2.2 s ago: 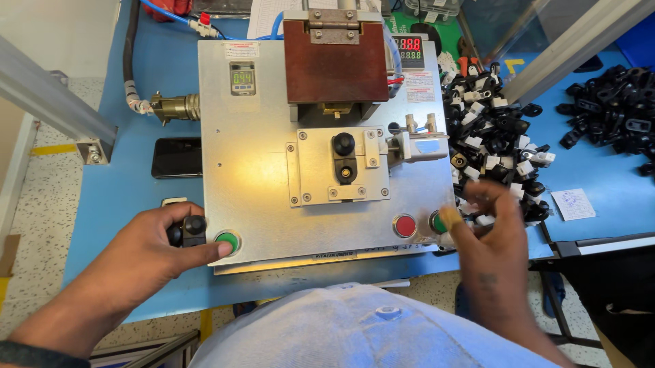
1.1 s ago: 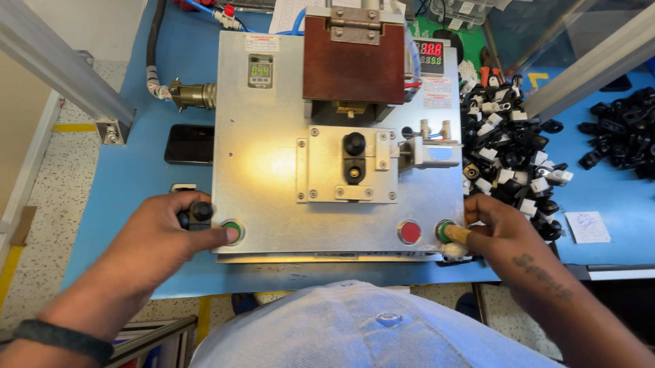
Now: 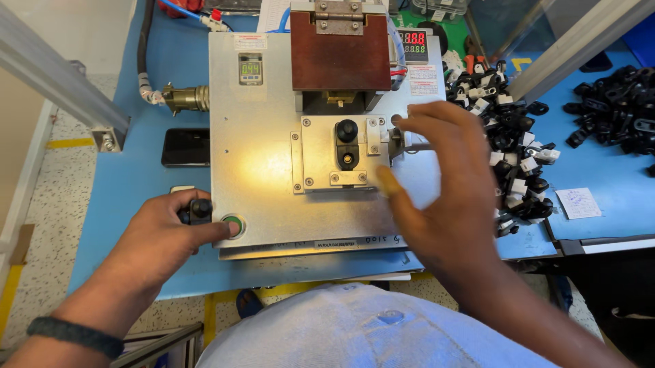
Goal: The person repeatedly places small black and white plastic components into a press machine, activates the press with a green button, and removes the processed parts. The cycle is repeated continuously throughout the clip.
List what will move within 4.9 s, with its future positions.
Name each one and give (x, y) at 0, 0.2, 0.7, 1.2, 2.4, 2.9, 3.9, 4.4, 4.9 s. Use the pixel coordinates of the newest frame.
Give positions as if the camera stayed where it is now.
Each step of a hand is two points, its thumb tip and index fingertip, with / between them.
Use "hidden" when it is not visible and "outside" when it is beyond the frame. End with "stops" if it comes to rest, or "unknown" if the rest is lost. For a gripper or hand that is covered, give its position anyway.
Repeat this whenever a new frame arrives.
black and white plastic component: (347, 145) (348, 152) (342, 124) (355, 146) (345, 150) stops
right hand: (386, 176)/(408, 131) (329, 155)/(329, 122) (340, 123)/(343, 104) (351, 141)/(352, 121) (336, 145)/(345, 130) (438, 212)/(442, 202) (440, 218)/(439, 203) (334, 161)/(335, 133) (348, 150)/(341, 137)

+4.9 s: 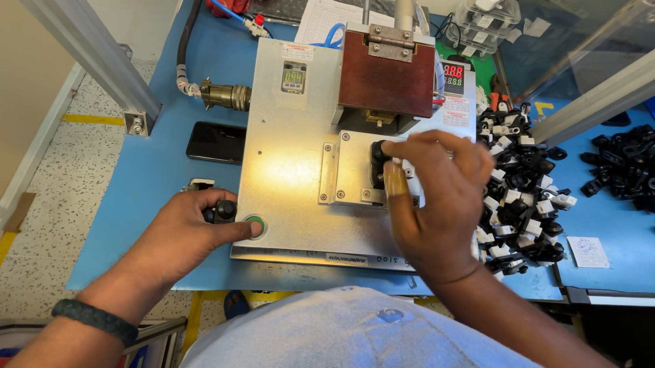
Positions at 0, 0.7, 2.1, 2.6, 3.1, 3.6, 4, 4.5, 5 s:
black plastic component with round knob: (220, 212) (219, 211) (242, 179) (376, 140) (187, 201) (204, 206) (209, 209) (189, 222) (171, 216)
black and white plastic component: (380, 165) (380, 165) (380, 165) (389, 163) (216, 215) (211, 224) (207, 232) (202, 241) (190, 234)
black and white plastic component: hidden hidden (466, 181) (449, 147) (382, 166) stops
left hand: (263, 226)/(252, 222) (261, 222)/(253, 220) (284, 183)/(272, 181) (400, 142)/(388, 126) (227, 197)/(224, 191) (252, 230)/(235, 209) (257, 227)/(241, 213) (220, 214)/(219, 206) (202, 204)/(202, 208)
right hand: (389, 164)/(386, 151) (415, 162)/(415, 149) (469, 190)/(466, 172) (464, 147)/(460, 119) (378, 165)/(376, 138) (458, 229)/(475, 207) (449, 240)/(454, 235) (396, 180)/(406, 153) (386, 160)/(379, 156)

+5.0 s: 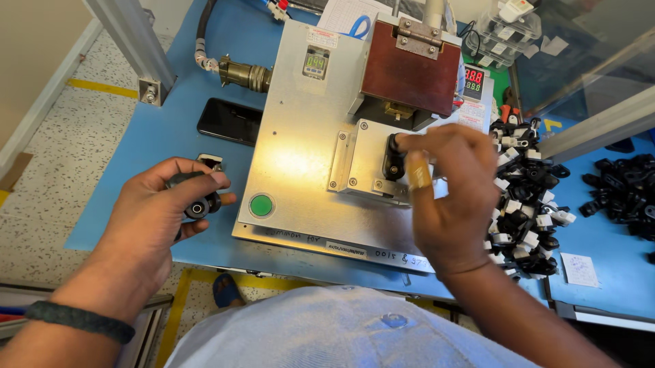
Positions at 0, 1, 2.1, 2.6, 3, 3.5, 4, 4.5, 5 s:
black plastic component with round knob: (185, 185) (230, 187) (252, 143) (391, 136) (222, 102) (203, 185) (212, 185) stops
black and white plastic component: (394, 157) (394, 157) (394, 157) (397, 170) (265, 133) (223, 209) hidden hidden hidden
black and white plastic component: hidden hidden hidden (507, 170) (396, 163) (397, 167) (393, 162) stops
left hand: (217, 178)/(216, 181) (268, 211)/(250, 198) (299, 161)/(279, 150) (412, 155)/(405, 133) (271, 115)/(267, 111) (246, 195)/(234, 191) (257, 212)/(234, 195) (259, 215)/(235, 201) (255, 217)/(238, 195)
right hand: (411, 152)/(405, 147) (472, 244)/(485, 231) (487, 204)/(465, 189) (526, 178)/(522, 155) (396, 150)/(405, 134) (391, 146)/(397, 137) (412, 278)/(421, 253) (431, 246)/(437, 231) (404, 199)/(405, 183)

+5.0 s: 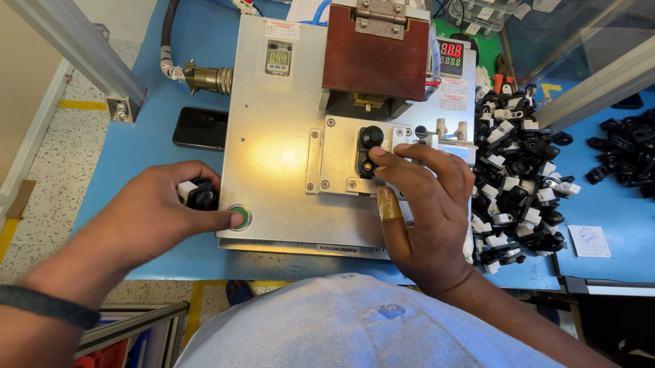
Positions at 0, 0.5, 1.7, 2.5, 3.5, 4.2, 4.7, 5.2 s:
left hand: (241, 223)/(222, 204) (241, 221)/(225, 204) (241, 219)/(216, 209) (79, 244)/(62, 230) (35, 260)/(18, 250) (255, 214)/(240, 203) (248, 213)/(231, 203) (282, 183)/(260, 156)
right hand: (386, 188)/(383, 172) (388, 192)/(384, 175) (457, 267)/(456, 250) (378, 179)/(374, 159) (380, 157)/(373, 140) (456, 241)/(463, 228) (453, 233)/(447, 225) (471, 215)/(475, 209)

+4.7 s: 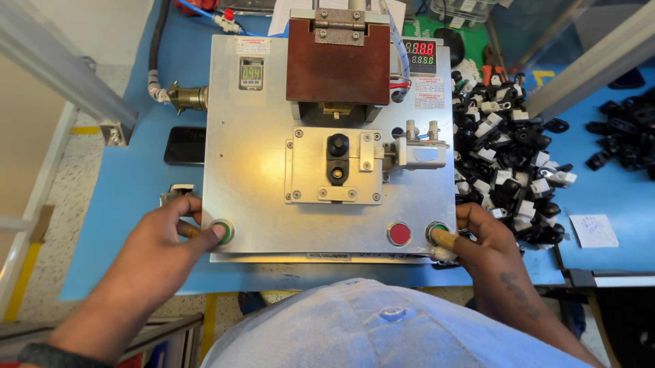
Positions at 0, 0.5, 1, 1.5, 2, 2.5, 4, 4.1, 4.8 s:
black and white plastic component: (338, 159) (338, 159) (336, 157) (136, 183) (190, 228) (189, 225) (194, 233) (193, 233) (188, 232)
black and white plastic component: hidden hidden (480, 132) (336, 158) stops
left hand: (229, 226)/(214, 217) (249, 195)/(225, 170) (350, 141)/(339, 124) (132, 174)/(127, 165) (228, 232)/(224, 223) (231, 230)/(221, 225) (235, 250)/(225, 217) (235, 250)/(226, 220) (232, 231)/(225, 224)
right hand: (438, 231)/(433, 224) (462, 211)/(467, 204) (493, 133)/(490, 109) (341, 201)/(326, 160) (424, 223)/(428, 198) (441, 235)/(443, 227) (345, 161)/(332, 151) (345, 157)/(328, 146) (441, 244)/(441, 232)

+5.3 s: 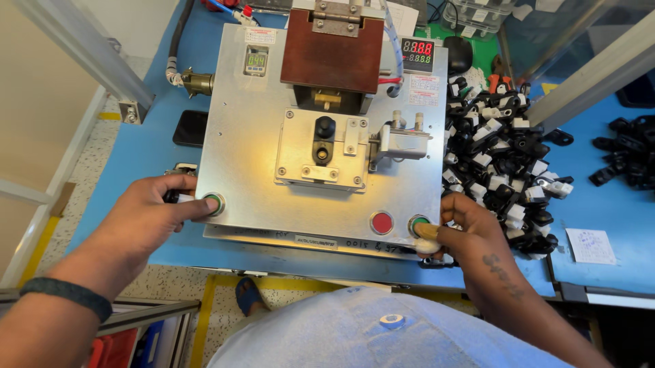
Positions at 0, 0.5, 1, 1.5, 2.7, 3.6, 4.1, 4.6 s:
black and white plastic component: (179, 196) (262, 131) (284, 81) (129, 195) (170, 195) (151, 208) hidden hidden
black and white plastic component: (323, 141) (323, 141) (312, 105) (160, 197) (183, 193) (177, 203) (178, 200) (185, 198)
black and white plastic component: hidden hidden (373, 99) (327, 142) stops
left hand: (217, 203)/(211, 194) (308, 144)/(290, 116) (320, 90)/(294, 76) (173, 183)/(166, 177) (211, 205)/(210, 195) (196, 198)/(197, 196) (218, 209)/(215, 207) (223, 205)/(218, 204)
right hand: (422, 228)/(424, 223) (442, 176)/(440, 161) (377, 93)/(374, 75) (327, 191)/(312, 147) (423, 207)/(441, 180) (330, 133)/(317, 128) (355, 154)/(342, 141) (428, 232)/(435, 220)

